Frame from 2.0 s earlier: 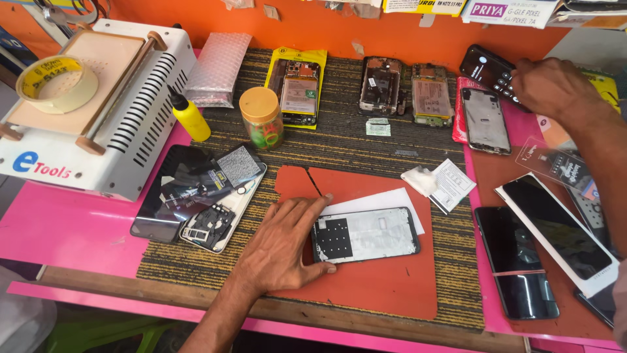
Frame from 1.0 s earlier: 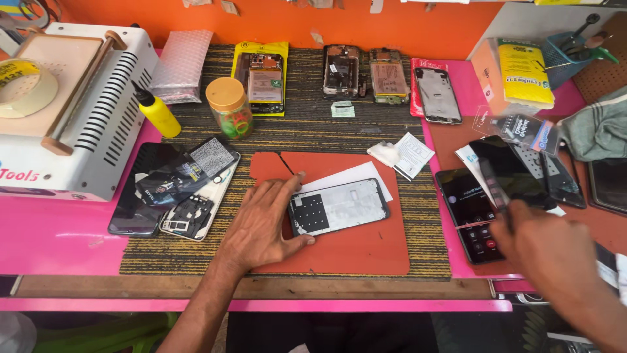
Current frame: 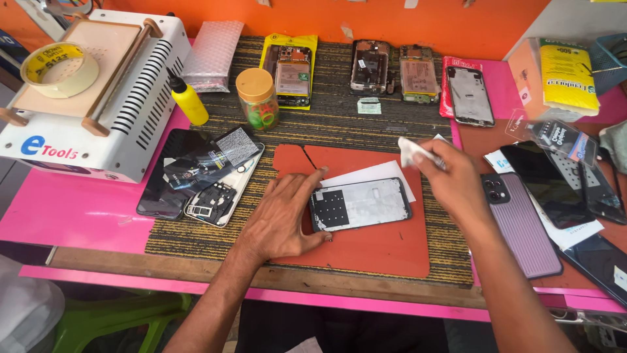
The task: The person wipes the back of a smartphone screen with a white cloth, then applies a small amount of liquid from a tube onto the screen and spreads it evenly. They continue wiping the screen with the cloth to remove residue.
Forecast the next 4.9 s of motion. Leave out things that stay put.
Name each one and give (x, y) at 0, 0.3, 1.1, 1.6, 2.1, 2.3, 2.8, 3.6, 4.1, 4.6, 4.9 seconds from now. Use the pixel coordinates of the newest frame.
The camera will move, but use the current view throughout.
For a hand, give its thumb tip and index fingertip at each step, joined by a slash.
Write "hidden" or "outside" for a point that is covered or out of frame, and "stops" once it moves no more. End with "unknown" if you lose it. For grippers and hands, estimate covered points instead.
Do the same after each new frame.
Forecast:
small white wiping cloth: (412, 153) (368, 238) (340, 190) (337, 191) (388, 182) (393, 184) (416, 180) (392, 188) (404, 221) (363, 231) (370, 222)
smartphone screen frame with silver and black backing: (360, 204) (359, 202) (350, 210) (348, 210) (358, 209) (359, 211) (358, 211) stops
left hand: (323, 243)/(319, 170) (353, 233)/(346, 192) (329, 248)/(301, 172) (324, 244)/(291, 167) (326, 244)/(292, 171) (324, 244)/(293, 172) (324, 245)/(294, 171) (324, 242)/(298, 171) (324, 240)/(297, 172) (324, 244)/(295, 169) (318, 253)/(302, 174)
right hand: (415, 157)/(411, 150) (376, 234)/(367, 227) (341, 191)/(337, 181) (347, 191)/(338, 186) (395, 182)/(390, 176) (401, 185)/(395, 177) (417, 182)/(412, 174) (405, 193)/(394, 185) (412, 224)/(403, 217) (370, 235)/(360, 229) (366, 224)/(360, 217)

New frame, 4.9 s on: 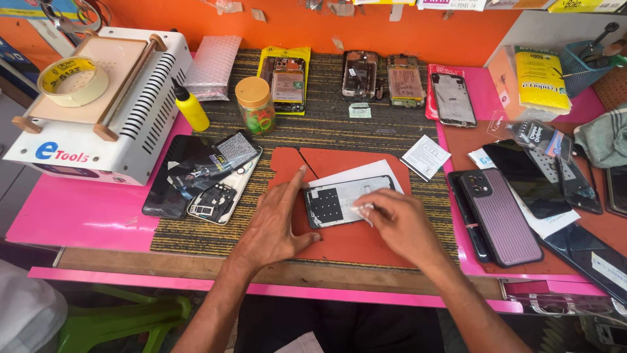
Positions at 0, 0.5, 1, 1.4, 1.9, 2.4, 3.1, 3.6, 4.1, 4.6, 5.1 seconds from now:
small white wiping cloth: (364, 211) (310, 216) (319, 226) (314, 227) (325, 211) (330, 224) (355, 219) (378, 215) (405, 199) (387, 180) (397, 201)
right hand: (361, 211)/(355, 205) (317, 216)/(308, 214) (325, 220)/(317, 221) (324, 225)/(313, 225) (325, 211)/(319, 209) (337, 221)/(327, 221) (360, 214)/(351, 217) (385, 211)/(373, 214) (411, 197)/(401, 196) (393, 181)/(384, 175) (409, 203)/(395, 198)

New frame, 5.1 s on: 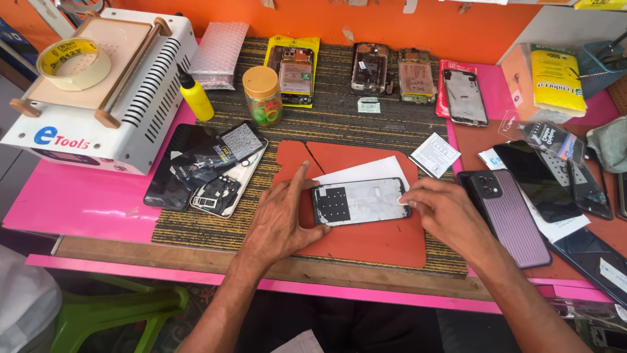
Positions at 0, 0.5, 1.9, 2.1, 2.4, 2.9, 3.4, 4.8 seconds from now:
small white wiping cloth: (405, 202) (441, 191) (422, 203) (423, 203) (422, 204) (422, 204) (424, 203) (414, 194)
smartphone screen frame with silver and black backing: (361, 202) (360, 202) (358, 191) (358, 191) (358, 191) (358, 191) (358, 191) (360, 185)
left hand: (324, 233)/(302, 163) (323, 234)/(301, 164) (288, 191)/(287, 191) (276, 186)/(275, 192) (272, 192)/(279, 190) (279, 195)/(283, 193) (301, 201)/(291, 193) (337, 225)/(306, 156)
right hand: (417, 205)/(403, 198) (442, 193)/(436, 183) (432, 197)/(437, 184) (432, 198)/(436, 184) (432, 199)/(436, 184) (431, 200)/(435, 185) (430, 199)/(434, 184) (409, 193)/(416, 191)

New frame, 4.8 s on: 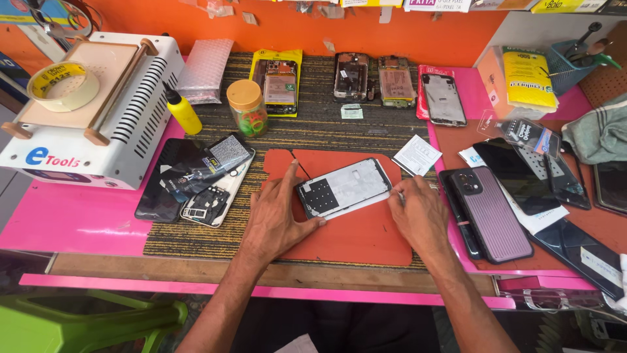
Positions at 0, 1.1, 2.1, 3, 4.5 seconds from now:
small white wiping cloth: (398, 195) (398, 198) (410, 235) (419, 215) (371, 185)
smartphone screen frame with silver and black backing: (344, 188) (346, 193) (350, 207) stops
left hand: (323, 228)/(290, 163) (320, 230)/(291, 162) (312, 234)/(296, 163) (318, 236)/(300, 167) (320, 234)/(294, 166)
right hand: (392, 194)/(399, 192) (392, 198)/(403, 197) (410, 220)/(408, 219) (425, 219)/(429, 201) (377, 186)/(370, 179)

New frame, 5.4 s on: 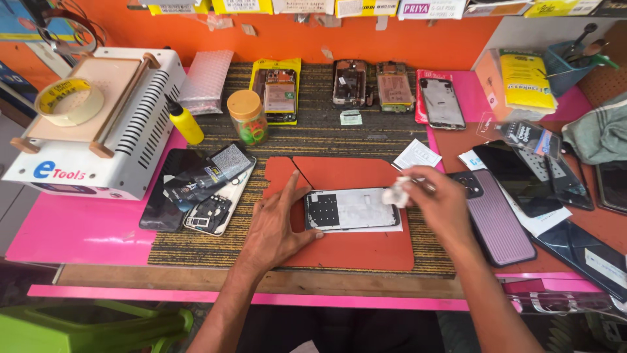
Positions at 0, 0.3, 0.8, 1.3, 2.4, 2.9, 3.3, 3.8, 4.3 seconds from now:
small white wiping cloth: (397, 193) (412, 212) (411, 211) (411, 210) (354, 195) (362, 153) (396, 131) stops
right hand: (405, 187)/(402, 176) (421, 205)/(418, 197) (422, 206)/(411, 190) (419, 205)/(413, 191) (347, 189)/(345, 184) (366, 142)/(363, 134) (381, 189)/(382, 175) (391, 194)/(394, 181) (391, 197)/(396, 183)

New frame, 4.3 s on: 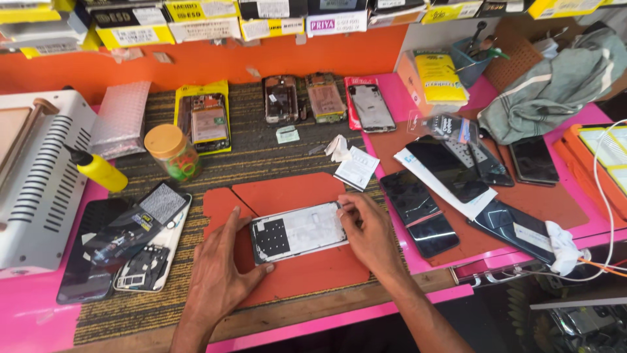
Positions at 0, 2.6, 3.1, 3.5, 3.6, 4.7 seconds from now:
smartphone screen frame with silver and black backing: (299, 232) (294, 215) (300, 215) (299, 214) (288, 226) (254, 287)
grey-green striped towel: (549, 93) hidden hidden hidden (454, 125) (406, 196)
left hand: (266, 270)/(229, 208) (255, 240)/(235, 212) (255, 246)/(239, 202) (268, 252)/(236, 196) (269, 268)/(230, 210) (284, 345)/(268, 318)

